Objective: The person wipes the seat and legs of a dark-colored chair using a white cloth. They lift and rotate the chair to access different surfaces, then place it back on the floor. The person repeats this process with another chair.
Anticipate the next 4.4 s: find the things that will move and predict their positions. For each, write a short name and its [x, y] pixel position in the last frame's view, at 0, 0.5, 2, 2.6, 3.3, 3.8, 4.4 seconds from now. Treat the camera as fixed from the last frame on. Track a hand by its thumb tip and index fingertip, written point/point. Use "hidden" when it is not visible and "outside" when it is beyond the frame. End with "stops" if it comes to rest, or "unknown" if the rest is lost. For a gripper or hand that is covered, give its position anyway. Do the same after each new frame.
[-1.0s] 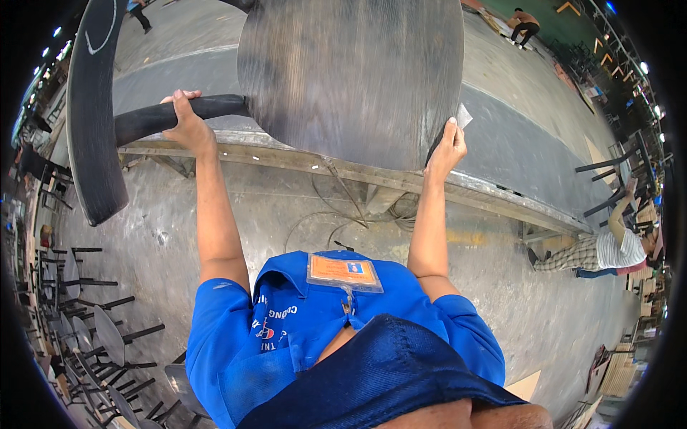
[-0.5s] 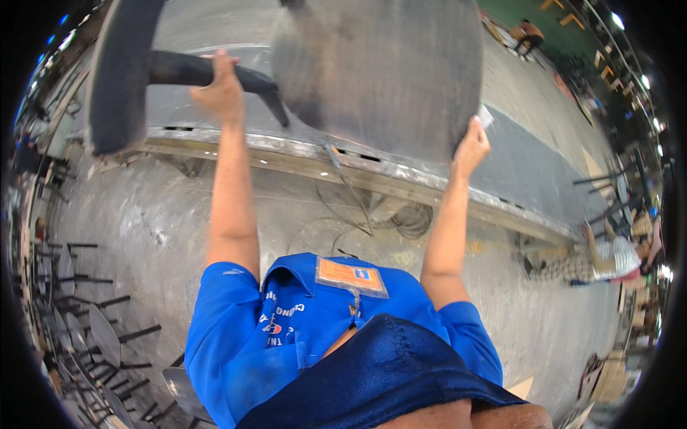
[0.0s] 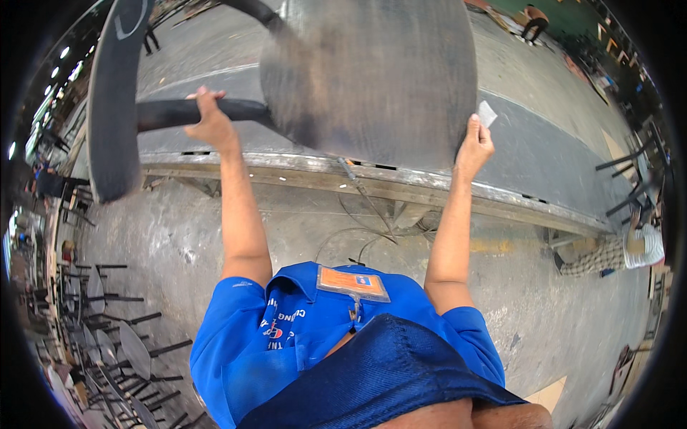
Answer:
dark wooden chair with chalk circle: [333, 75] [345, 92] [281, 136] [176, 71] [314, 9] [394, 98] [556, 275]
small white cloth: [486, 114] [480, 149] [477, 15] outside outside [217, 91] [395, 413]
left hand: [202, 91]/[206, 94] [190, 150]/[192, 151] [236, 219]/[228, 214] [210, 288]/[196, 295] [400, 114]/[397, 139] [497, 155]/[502, 175] [586, 218]/[587, 227]
right hand: [474, 117]/[471, 120] [467, 154]/[464, 157] [469, 28]/[461, 25] outside outside/[228, 1] [239, 90]/[226, 104] [423, 401]/[406, 398]

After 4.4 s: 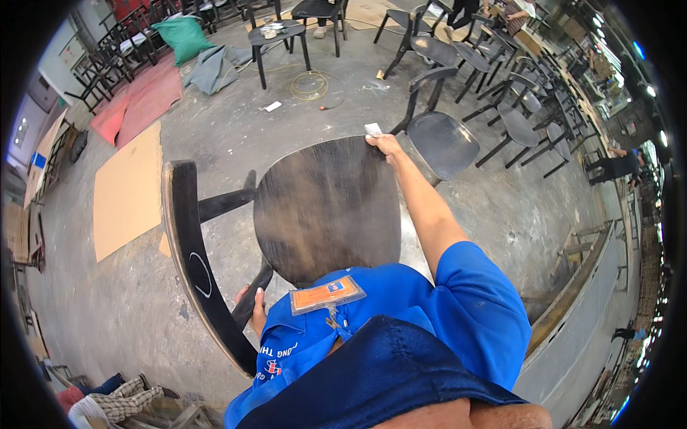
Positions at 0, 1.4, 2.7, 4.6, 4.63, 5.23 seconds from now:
dark wooden chair with chalk circle: [306, 220] [305, 98] [313, 71] hidden hidden hidden
small white cloth: [374, 130] [362, 92] [346, 106] [341, 289] [341, 287] [348, 257]
left hand: [259, 290]/[247, 288] [255, 122]/[250, 123] [338, 108]/[342, 111] [355, 291]/[342, 300] [356, 288]/[343, 298] [363, 252]/[354, 266]
right hand: [364, 138]/[366, 140] [355, 91]/[359, 97] [339, 105]/[341, 106] [356, 285]/[373, 302] [356, 284]/[374, 302] [370, 259]/[392, 274]

